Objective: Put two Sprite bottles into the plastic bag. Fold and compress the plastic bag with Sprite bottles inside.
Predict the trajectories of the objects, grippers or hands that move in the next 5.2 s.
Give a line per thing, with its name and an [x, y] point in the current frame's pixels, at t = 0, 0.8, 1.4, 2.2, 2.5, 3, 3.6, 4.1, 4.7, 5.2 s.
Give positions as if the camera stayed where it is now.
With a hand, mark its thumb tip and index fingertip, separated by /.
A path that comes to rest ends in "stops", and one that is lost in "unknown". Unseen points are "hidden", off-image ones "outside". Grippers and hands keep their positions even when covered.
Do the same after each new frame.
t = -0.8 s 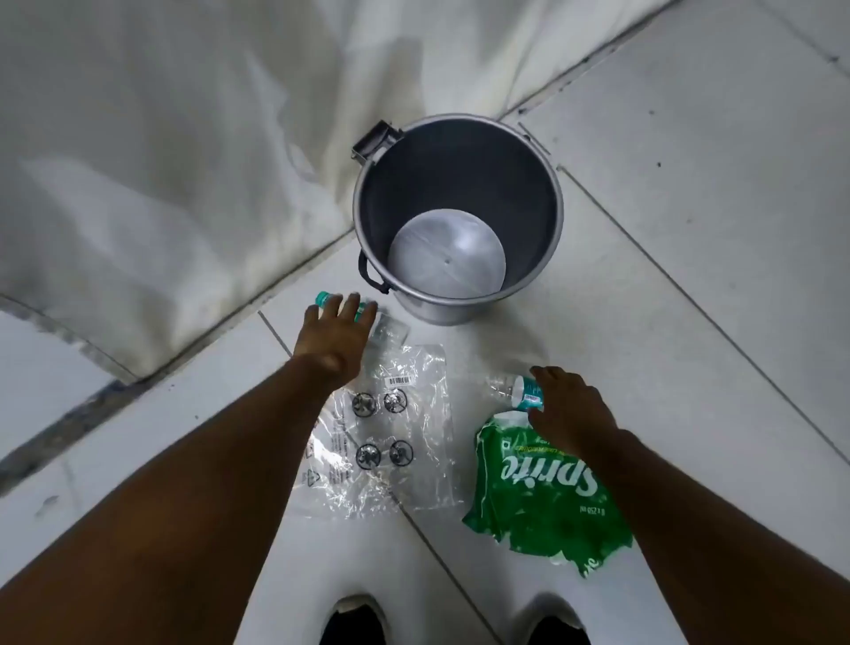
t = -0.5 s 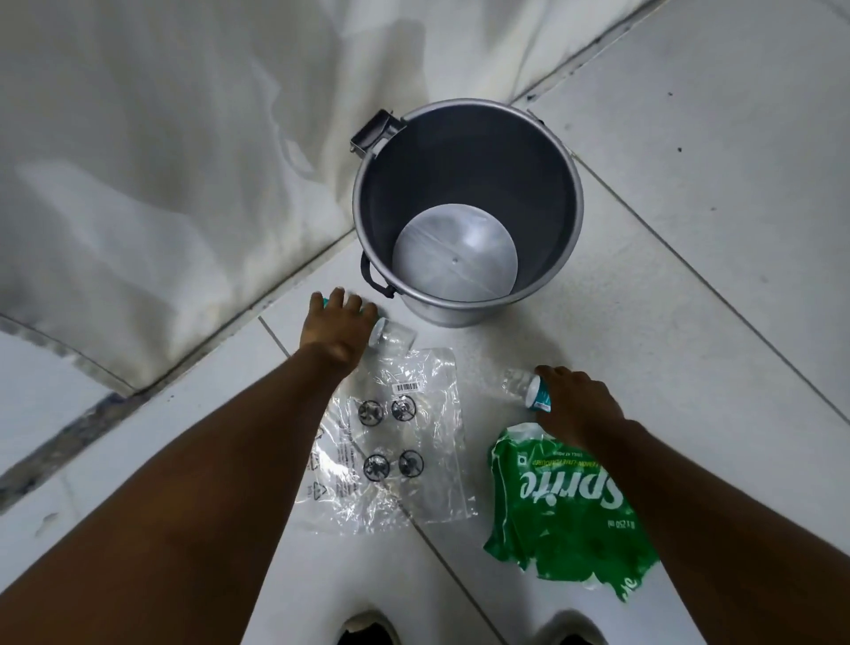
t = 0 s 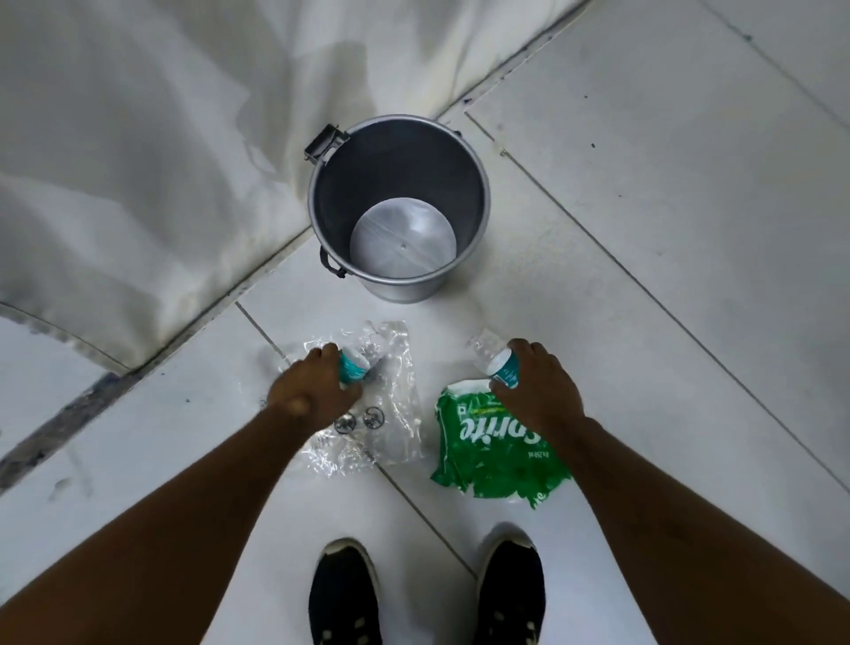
small clear bottle with teal label: [349, 364] [474, 426] [481, 430] [458, 435] [364, 418] [322, 399] [318, 396] [302, 408] [314, 404] [323, 398]
small clear bottle with teal label: [505, 367] [520, 431] [517, 429] [485, 440] [388, 418] [343, 393] [343, 390] [335, 397] stops
green Sprite plastic wrapper: [497, 443] [497, 443] [497, 443] [468, 441] [373, 422] [333, 399] [332, 397] [322, 399] [328, 400] [330, 396]
clear printed plastic bag: [359, 406] [359, 406] [359, 406] [359, 406] [359, 406] [359, 406] [359, 406] [359, 406] [337, 402] [339, 391]
left hand: [363, 380]/[336, 360] [489, 435]/[452, 417] [498, 443]/[453, 381] [475, 457]/[445, 390] [381, 442]/[343, 373] [342, 419]/[298, 358] [337, 410]/[295, 355] [309, 420]/[236, 377] [336, 413]/[287, 366] [345, 429]/[310, 367]
right hand: [492, 383]/[511, 348] [510, 436]/[545, 411] [500, 441]/[559, 387] [463, 451]/[497, 387] [371, 430]/[395, 363] [333, 406]/[346, 344] [330, 402]/[345, 342] [329, 406]/[378, 330] [327, 405]/[378, 346] [325, 410]/[340, 356]

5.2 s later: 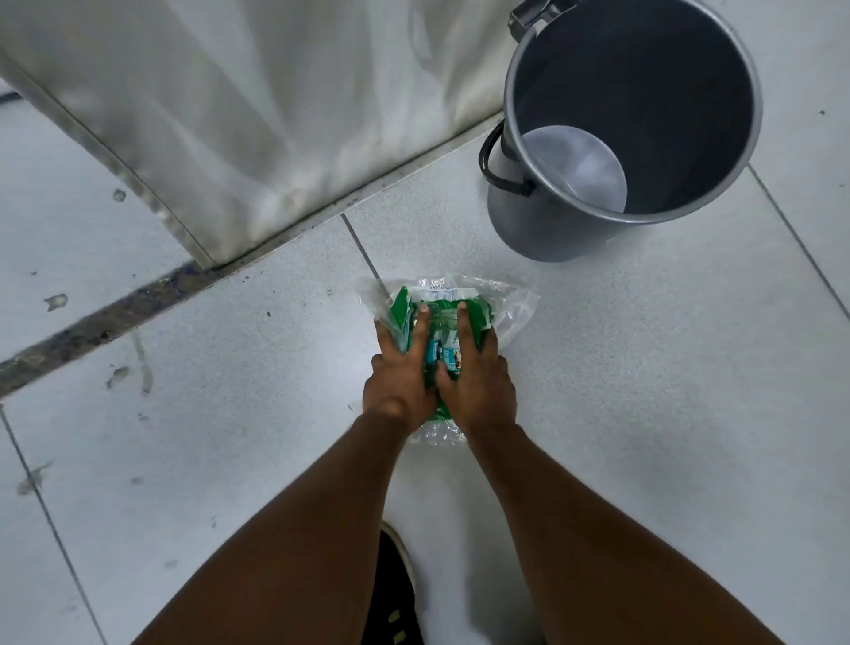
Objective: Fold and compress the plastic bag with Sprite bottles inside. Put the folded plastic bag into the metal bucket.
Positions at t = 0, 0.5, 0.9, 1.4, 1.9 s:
small clear bottle with teal label: [433, 348] [475, 336] outside [650, 91] [620, 91]
small clear bottle with teal label: [450, 355] [514, 351] outside [680, 105] [645, 97]
green Sprite plastic wrapper: [442, 348] [496, 331] outside [668, 103] [635, 99]
clear printed plastic bag: [445, 346] [494, 322] [716, 18] [635, 134] [606, 127]
left hand: [447, 391]/[426, 308] [514, 393]/[440, 258] [844, 76]/outside [665, 151]/[625, 42] [633, 134]/[596, 50]
right hand: [432, 362]/[467, 303] [475, 370]/[549, 254] outside [647, 114]/[714, 30] [624, 107]/[669, 34]

